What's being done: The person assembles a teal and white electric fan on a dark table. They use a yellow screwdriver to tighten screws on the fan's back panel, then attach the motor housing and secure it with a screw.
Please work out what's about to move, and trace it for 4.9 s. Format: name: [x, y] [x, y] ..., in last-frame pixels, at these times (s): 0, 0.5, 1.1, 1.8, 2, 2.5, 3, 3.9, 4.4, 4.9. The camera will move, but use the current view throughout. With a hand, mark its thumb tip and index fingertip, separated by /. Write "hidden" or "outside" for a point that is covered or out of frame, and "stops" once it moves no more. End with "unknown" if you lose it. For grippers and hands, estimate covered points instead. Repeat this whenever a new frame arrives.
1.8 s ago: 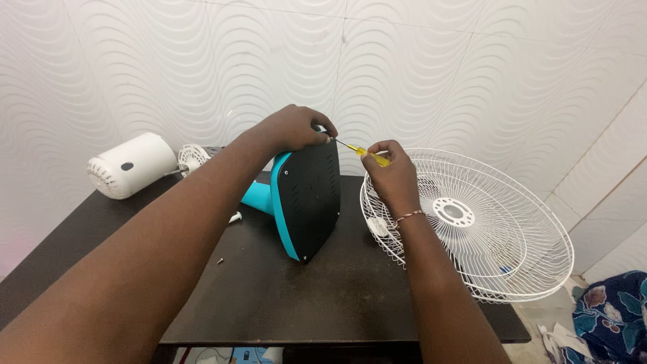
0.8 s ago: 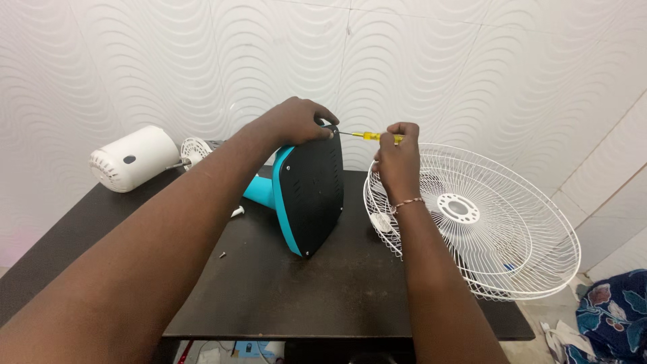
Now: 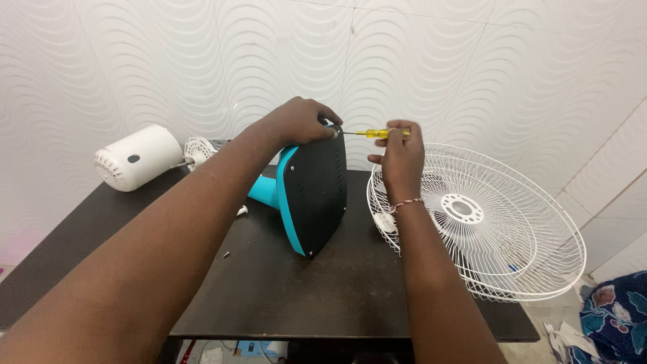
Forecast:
yellow screwdriver: [378, 133] [376, 133] [378, 133] [373, 131] [372, 132] [370, 137] [368, 132] [362, 143] [369, 209] [354, 242]
left hand: [333, 136]/[337, 122] [333, 136]/[338, 123] [332, 136]/[339, 119] [330, 136]/[336, 121] [329, 137]/[335, 121] [330, 136]/[335, 121] [331, 135]/[333, 122] [332, 130]/[333, 124] [337, 111]/[327, 117] [320, 119]/[320, 119]
right hand: [395, 123]/[392, 120] [387, 125]/[392, 126] [386, 124]/[390, 129] [379, 131]/[384, 136] [377, 127]/[385, 136] [376, 130]/[382, 137] [367, 134]/[375, 130] [365, 141]/[366, 154] [370, 216]/[379, 212] [355, 268]/[358, 248]

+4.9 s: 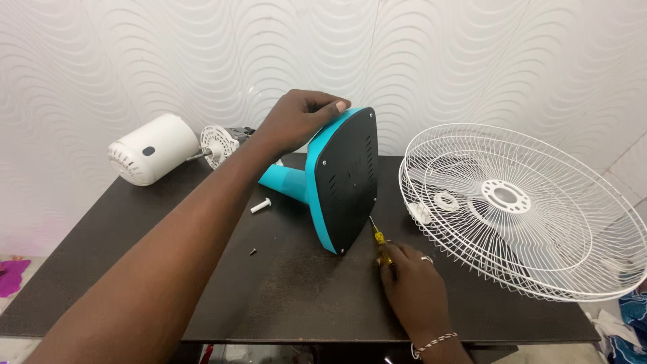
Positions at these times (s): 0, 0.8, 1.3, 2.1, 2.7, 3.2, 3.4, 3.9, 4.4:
yellow screwdriver: [380, 240] [366, 249] [343, 255] stops
teal fan body with motor: [311, 185] [305, 192] [305, 192] [311, 194] [309, 193] [293, 199] [291, 200] [303, 202] [296, 199]
left hand: [345, 106]/[343, 106] [238, 221]/[247, 209] [213, 218]/[219, 211] [205, 164]/[194, 147] [197, 162]/[196, 159] [180, 167]/[179, 158] [180, 160]/[179, 152] [192, 148]/[188, 144] [187, 183]/[184, 179]
right hand: [382, 267]/[385, 245] [368, 269]/[376, 257] [267, 268]/[260, 252] [251, 238]/[258, 240] [251, 233]/[257, 232] [253, 231]/[258, 227] [255, 230]/[259, 228] [257, 229]/[260, 226] [271, 223]/[269, 223]

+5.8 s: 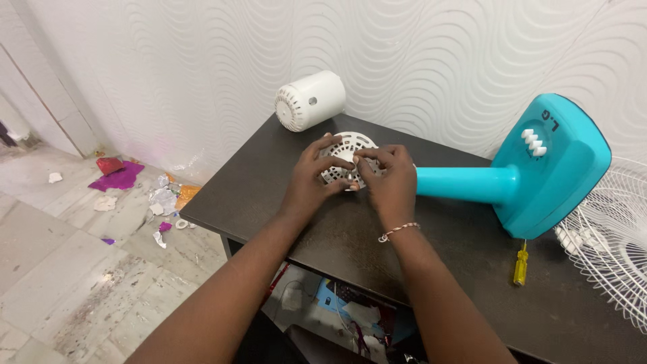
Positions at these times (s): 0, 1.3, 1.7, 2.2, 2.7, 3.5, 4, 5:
yellow screwdriver: [522, 263] [522, 263] [522, 263] [522, 263] [522, 263] [524, 254] [498, 258] [382, 207]
teal fan body with motor: [480, 184] [479, 183] [481, 185] [478, 182] [475, 182] [458, 164] [459, 166] [460, 169]
left hand: [352, 187]/[351, 169] [347, 188]/[343, 148] [345, 165]/[344, 135] [350, 161]/[346, 141] [350, 159]/[348, 141] [349, 174]/[339, 160] stops
right hand: [357, 161]/[360, 154] [349, 160]/[354, 161] [351, 162]/[356, 163] [351, 162]/[359, 163] [431, 218]/[431, 211] [487, 263]/[504, 258] [507, 267]/[510, 254] [383, 211]/[384, 197]

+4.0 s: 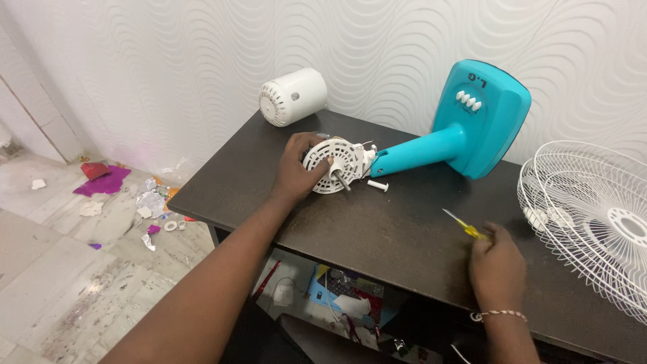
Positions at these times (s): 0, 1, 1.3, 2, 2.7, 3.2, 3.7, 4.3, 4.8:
yellow screwdriver: [471, 231] [357, 180] [356, 180] [355, 181] [355, 179] [354, 181] [350, 180] [354, 178] [349, 180]
left hand: [330, 161]/[322, 150] [334, 162]/[327, 148] [334, 162]/[329, 145] [329, 164]/[331, 145] [330, 165]/[339, 137] stops
right hand: [483, 242]/[486, 231] [363, 191]/[364, 179] [362, 191]/[364, 179] [360, 191]/[362, 179] [359, 189]/[361, 178] [356, 191]/[358, 174] [351, 181]/[358, 179] [356, 183]/[364, 188] [355, 185]/[349, 197]

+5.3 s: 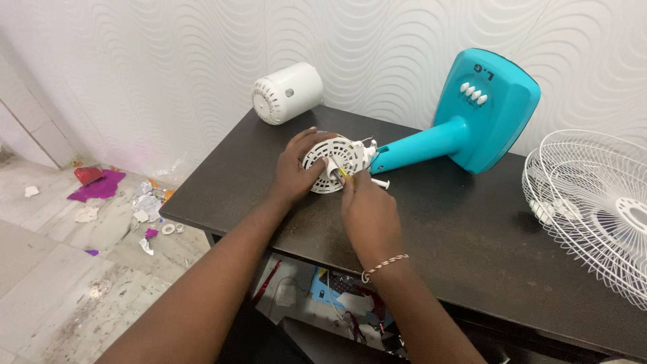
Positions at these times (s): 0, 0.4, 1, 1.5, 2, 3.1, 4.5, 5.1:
yellow screwdriver: [345, 175] [346, 184] [347, 180] [401, 181] [425, 192] [423, 203] [421, 200] [424, 196]
white motor housing: [287, 93] [287, 93] [287, 93] [287, 93] [287, 93] [287, 93] [295, 98] [274, 105]
left hand: [323, 163]/[331, 137] [326, 163]/[330, 137] [328, 160]/[332, 138] [329, 160]/[330, 137] [330, 159]/[326, 141] [277, 129]/[278, 131] [295, 123]/[264, 86] [276, 145]/[239, 98]
right hand: [347, 183]/[354, 193] [350, 178]/[344, 189] [353, 175]/[353, 187] [397, 184]/[405, 182] [421, 198]/[428, 194] [418, 205]/[432, 194] [412, 197]/[415, 194] [413, 195]/[415, 192]

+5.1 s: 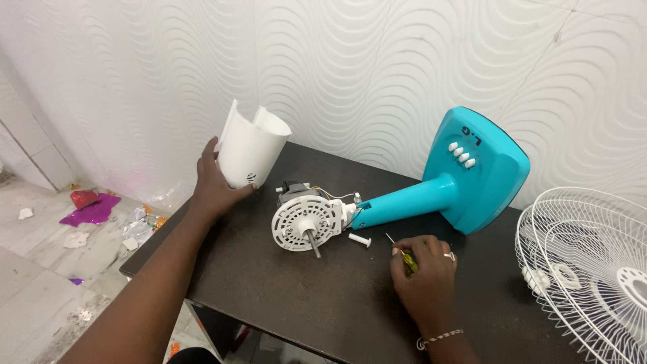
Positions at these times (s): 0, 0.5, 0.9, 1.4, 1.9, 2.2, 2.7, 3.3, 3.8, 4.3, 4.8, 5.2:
teal fan body with motor: [423, 197] [423, 197] [421, 198] [426, 201] [432, 200] [428, 195] [439, 189] [443, 187] [427, 181] [469, 174] [437, 185] [433, 186]
white motor housing: [252, 148] [251, 154] [256, 168] [255, 170] [262, 168] [264, 164] [260, 173] [257, 173] [271, 181] [305, 200] stops
left hand: [253, 189]/[215, 140] [265, 189]/[219, 149] [255, 198]/[230, 147] [262, 191]/[223, 147] [260, 198]/[226, 152] [256, 204]/[232, 150] [245, 201]/[237, 157] [271, 208]/[225, 151] [267, 221]/[243, 155] [299, 237]/[288, 166] [313, 235]/[293, 158] [319, 229]/[297, 159]
right hand: [395, 255]/[398, 251] [319, 279]/[332, 233] [307, 264]/[299, 248] [310, 254]/[298, 237] [328, 239]/[319, 227] [332, 226]/[323, 222] [356, 189]/[350, 189] [357, 184]/[352, 180] [398, 141]/[396, 140] [368, 148]/[365, 151] [323, 159]/[324, 162] [318, 160]/[320, 164]

